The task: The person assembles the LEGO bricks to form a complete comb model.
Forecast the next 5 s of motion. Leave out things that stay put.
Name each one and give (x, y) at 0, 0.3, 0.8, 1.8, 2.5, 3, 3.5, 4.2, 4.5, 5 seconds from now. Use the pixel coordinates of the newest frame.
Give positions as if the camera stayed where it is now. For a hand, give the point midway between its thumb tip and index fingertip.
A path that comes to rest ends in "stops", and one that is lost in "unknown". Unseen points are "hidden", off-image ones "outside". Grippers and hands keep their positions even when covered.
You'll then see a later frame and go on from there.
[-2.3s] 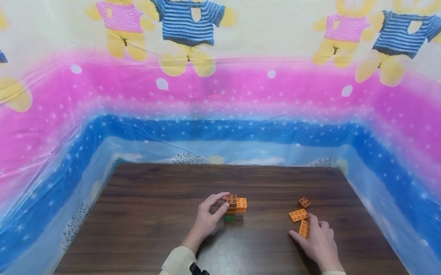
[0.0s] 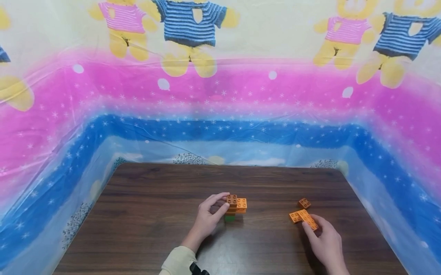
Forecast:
orange 2x4 LEGO plate: (308, 220) (302, 217) (291, 210) (271, 201) (257, 197) (247, 198) (241, 198) (238, 198) stops
right hand: (299, 214) (294, 213) (283, 206) (265, 199) (251, 194) (242, 195) (237, 196) (233, 196) stops

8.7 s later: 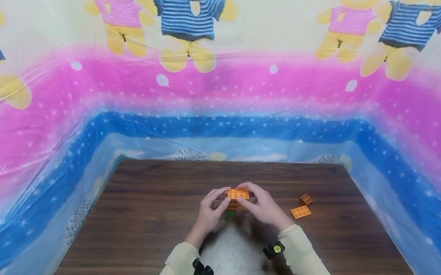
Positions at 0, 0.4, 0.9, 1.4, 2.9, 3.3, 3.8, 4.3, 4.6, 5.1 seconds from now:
brown 2x2 LEGO brick: (307, 199) (307, 199) (307, 199) hidden (307, 199) (307, 198) (308, 197) (301, 195) (294, 192) (285, 192)
right hand: (232, 191) (238, 190) (261, 187) (286, 190) (300, 197) (299, 196) (299, 195) (292, 192) (286, 190) (278, 190)

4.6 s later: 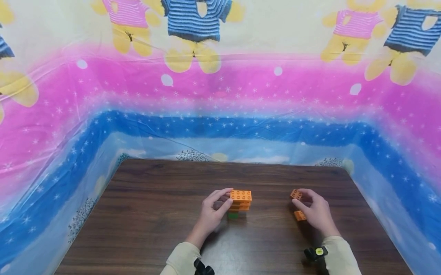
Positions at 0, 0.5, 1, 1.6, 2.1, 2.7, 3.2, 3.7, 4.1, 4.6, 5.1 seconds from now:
brown 2x2 LEGO brick: (296, 195) (287, 194) (281, 191) (267, 188) (256, 186) (245, 187) (241, 189) (239, 190) stops
right hand: (288, 192) (280, 192) (274, 190) (261, 186) (249, 185) (240, 186) (236, 187) (234, 188) stops

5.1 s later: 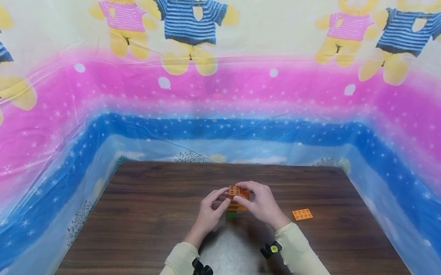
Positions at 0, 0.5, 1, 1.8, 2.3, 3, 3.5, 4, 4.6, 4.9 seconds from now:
right hand: (230, 190) (231, 188) (231, 188) (231, 189) (231, 189) (231, 189) (236, 187) (268, 191) (294, 207) (295, 209)

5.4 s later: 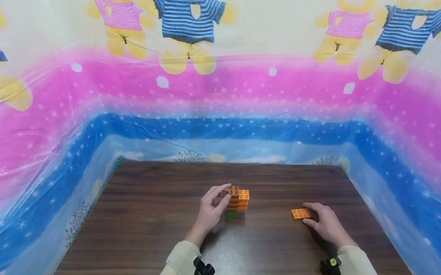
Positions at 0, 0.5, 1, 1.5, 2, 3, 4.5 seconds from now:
orange 2x4 LEGO plate: (302, 213) (302, 214) (302, 214) (299, 211) (293, 206) (269, 190) (242, 189)
right hand: (294, 209) (293, 210) (293, 211) (291, 209) (285, 203) (262, 189) (237, 187)

